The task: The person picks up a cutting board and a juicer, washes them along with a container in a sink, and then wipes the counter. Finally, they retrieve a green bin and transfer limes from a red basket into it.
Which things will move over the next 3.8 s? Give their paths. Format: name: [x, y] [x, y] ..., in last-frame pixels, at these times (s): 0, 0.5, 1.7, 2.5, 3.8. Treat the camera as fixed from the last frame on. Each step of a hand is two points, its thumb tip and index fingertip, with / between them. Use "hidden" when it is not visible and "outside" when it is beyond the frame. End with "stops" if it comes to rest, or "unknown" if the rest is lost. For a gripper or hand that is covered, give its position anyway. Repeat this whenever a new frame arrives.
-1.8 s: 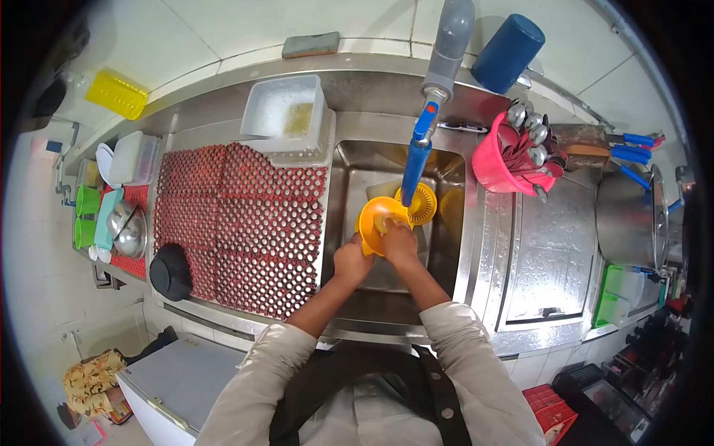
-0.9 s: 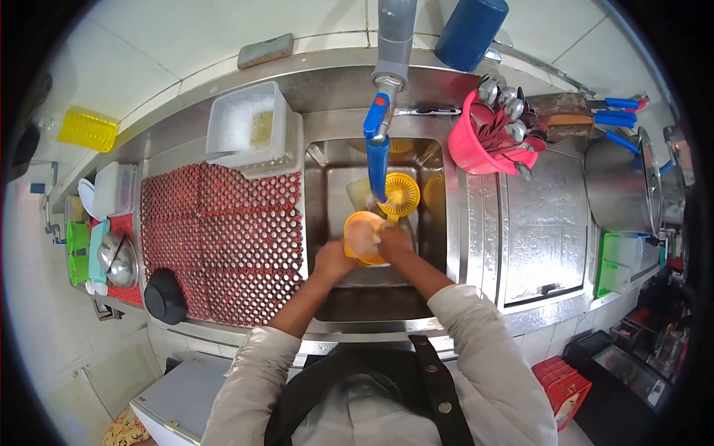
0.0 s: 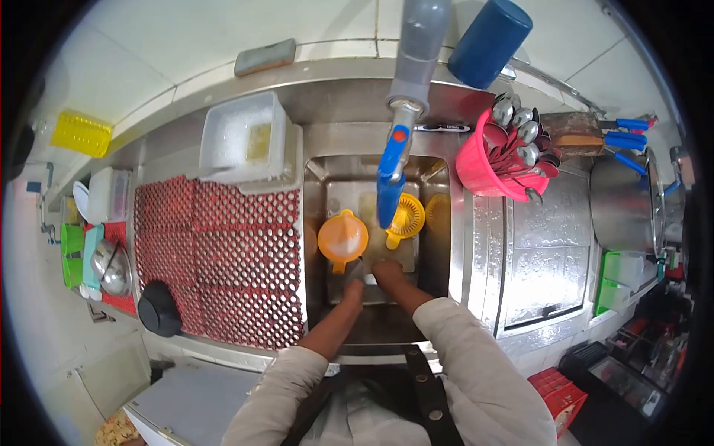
yellow juicer strainer top: [405, 216] [405, 216] [405, 216] [405, 216] [366, 294]
beige plastic cutting board: [373, 271] [371, 301] [394, 278] [382, 286] [370, 286]
yellow sponge: [377, 273] [374, 286] [363, 277] [403, 265] [236, 146]
left hand: [355, 280]/[350, 278] [371, 293]/[368, 268] [331, 265]/[339, 273] [344, 288]/[347, 284] [369, 301]/[370, 289]
right hand: [380, 276]/[380, 274] [373, 276]/[372, 272] [360, 280]/[365, 265] [409, 258]/[417, 249] [239, 135]/[243, 129]

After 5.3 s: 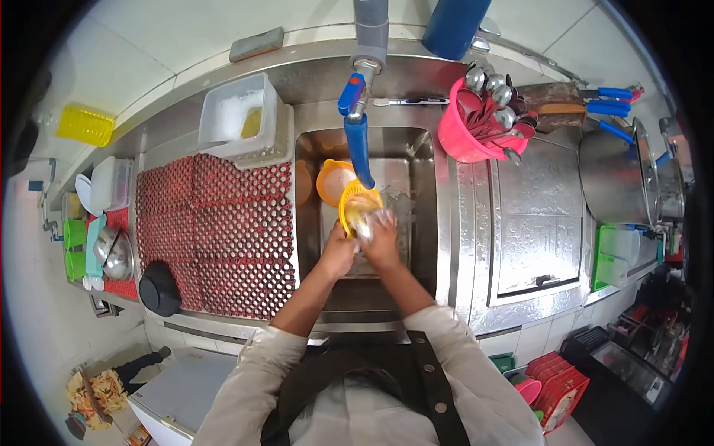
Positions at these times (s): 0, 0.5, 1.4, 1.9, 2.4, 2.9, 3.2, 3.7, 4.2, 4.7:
yellow juicer strainer top: [359, 207] [350, 222] [347, 234] [323, 255] [350, 217] [389, 209] [378, 213] [369, 187] [360, 204] [384, 193]
yellow sponge: [360, 216] [359, 211] [383, 191] [230, 112] [238, 106] stops
blue faucet valve handle: [351, 94] [351, 94] [351, 94] [351, 94] [368, 93] [385, 92] stops
left hand: [360, 241]/[360, 212] [345, 253]/[349, 225] [343, 261]/[345, 235] [324, 251]/[322, 235] [355, 215]/[357, 196] [391, 190]/[394, 188] [376, 187]/[379, 183] [374, 183]/[367, 178] [348, 195]/[353, 185] [366, 184]/[371, 180]
right hand: [363, 225]/[366, 215] [357, 210]/[359, 201] [377, 193]/[379, 187] [213, 135]/[201, 115] [341, 73]/[371, 71] [391, 81]/[388, 81] [378, 179]/[376, 176] [386, 165]/[380, 166] [360, 161]/[354, 165] [418, 175]/[417, 188]

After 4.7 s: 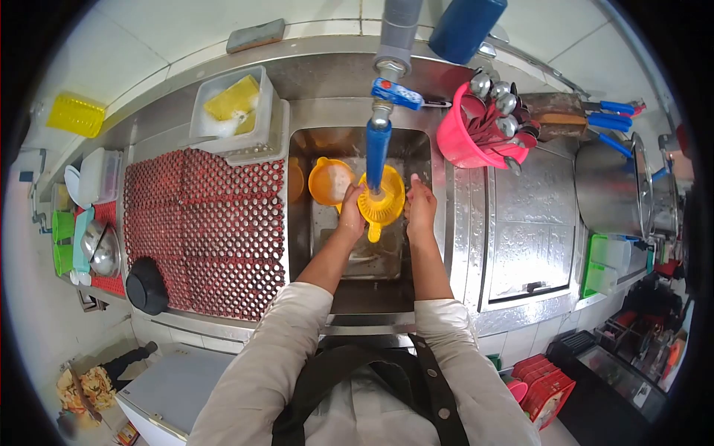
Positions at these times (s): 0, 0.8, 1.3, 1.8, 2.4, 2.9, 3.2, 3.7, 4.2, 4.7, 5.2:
orange juicer cup: [330, 182] [330, 182] [341, 190] [380, 196] [365, 190] [345, 238] [260, 234] [222, 272] [225, 269] hidden hidden
yellow juicer strainer top: [380, 196] [342, 210] [305, 210] [317, 207] [307, 217] [252, 249] [205, 257] [220, 259] stops
beige plastic cutting board: [368, 258] [368, 258] [368, 258] [368, 258] [368, 258] [368, 258] [368, 258] [368, 258] [368, 258] [344, 249] [358, 231]
left hand: [360, 185]/[366, 182] [332, 217]/[330, 200] [302, 227]/[289, 208] [308, 227]/[298, 204] [300, 239]/[288, 216] [242, 283]/[219, 262] [181, 278]/[184, 263] [197, 270]/[187, 262] [199, 262]/[190, 252] [214, 279]/[209, 269] [237, 271]/[239, 262]
right hand: [416, 179]/[414, 192] [365, 196]/[366, 193] [347, 204]/[355, 207] [384, 217]/[382, 218] [377, 219]/[378, 218] [355, 272]/[362, 276] [261, 287]/[259, 278] [358, 215]/[352, 214] [345, 205]/[345, 199] [352, 234]/[355, 228] [387, 220]/[387, 210]

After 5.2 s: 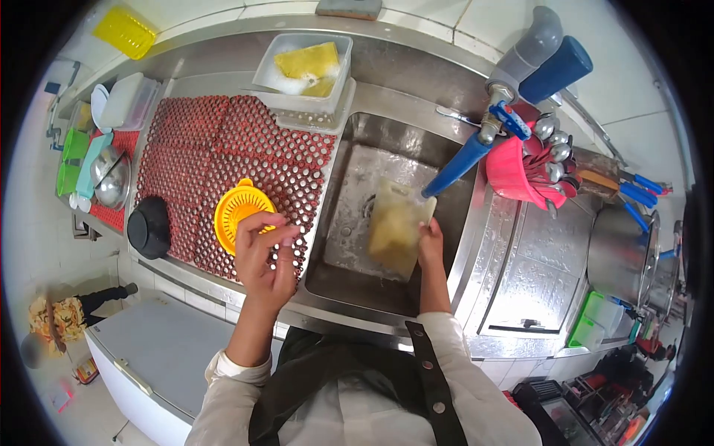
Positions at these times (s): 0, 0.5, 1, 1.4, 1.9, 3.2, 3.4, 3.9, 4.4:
orange juicer cup: hidden hidden hidden hidden hidden hidden hidden [253, 226] [486, 432]
yellow juicer strainer top: [243, 219] [243, 219] [243, 219] [243, 219] [243, 219] [243, 219] [243, 219] [255, 216] [494, 433]
beige plastic cutting board: [398, 227] [418, 218] [387, 197] [406, 199] [374, 220] [331, 313] [279, 340] [204, 354] [432, 418]
blue faucet valve handle: [510, 120] [510, 120] [510, 120] [510, 120] [510, 120] [476, 108] [500, 122] stops
left hand: [282, 237]/[291, 227] [275, 252]/[286, 243] [348, 228]/[347, 213] [405, 207]/[412, 198] [365, 234]/[368, 220] [242, 351]/[241, 341] [195, 363]/[194, 362] [143, 383]/[145, 370] outside
right hand: [418, 224]/[419, 214] [446, 232]/[450, 219] [404, 211]/[402, 198] [421, 230]/[421, 217] [422, 203]/[417, 205] [401, 131]/[420, 133] [302, 244]/[301, 249] [264, 260]/[261, 254] outside/[473, 437]

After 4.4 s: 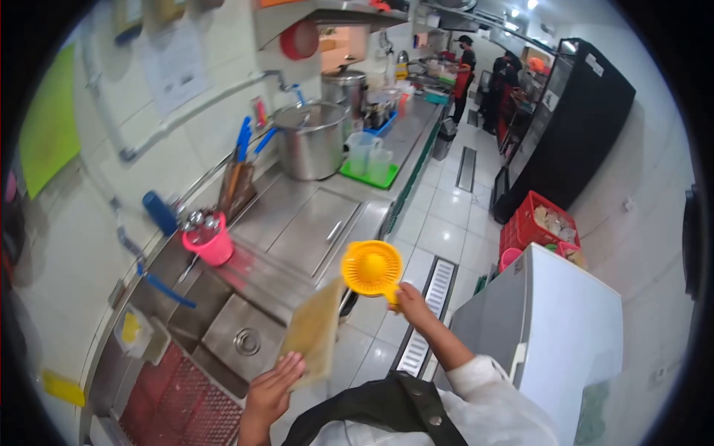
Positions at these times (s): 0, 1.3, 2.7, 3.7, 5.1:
orange juicer cup: [374, 277] [468, 121] [424, 102] stops
yellow juicer strainer top: [371, 268] [467, 114] [423, 99] stops
beige plastic cutting board: [311, 333] [452, 156] [420, 110] stops
teal cloth: [437, 98] [437, 98] [437, 98] [410, 112] [444, 109]
metal ladle: hidden [419, 93] hidden [395, 100] [393, 104]
left hand: [287, 383]/[302, 363] [461, 123]/[466, 122] [440, 99]/[438, 94] [399, 127]/[396, 128] [399, 134]/[390, 130]
right hand: [395, 290]/[389, 288] [476, 124]/[473, 122] [440, 100]/[439, 101] [405, 126]/[398, 119] [437, 114]/[436, 120]

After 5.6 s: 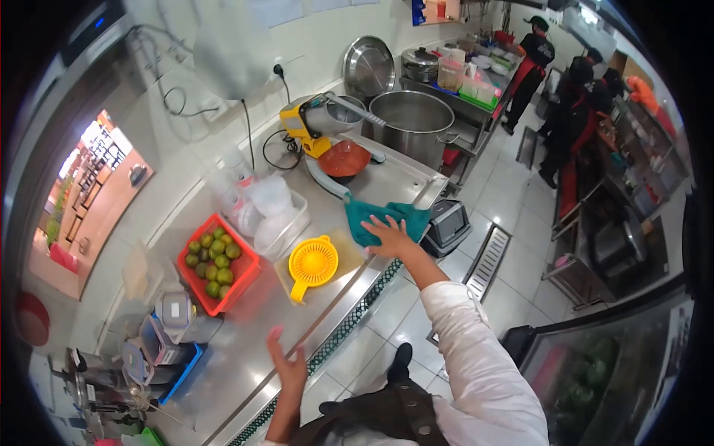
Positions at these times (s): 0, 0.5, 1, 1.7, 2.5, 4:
teal cloth: [386, 221] [414, 204] [427, 176] [460, 173] hidden hidden
left hand: [297, 347]/[281, 330] [375, 216]/[379, 209] [363, 203]/[349, 200] [528, 222]/[515, 218] [489, 160]/[485, 158] [493, 161]/[490, 155]
right hand: [374, 242]/[369, 221] [408, 214]/[409, 207] [418, 150]/[416, 140] [555, 254]/[557, 261] [526, 168]/[525, 169] [521, 173]/[520, 173]

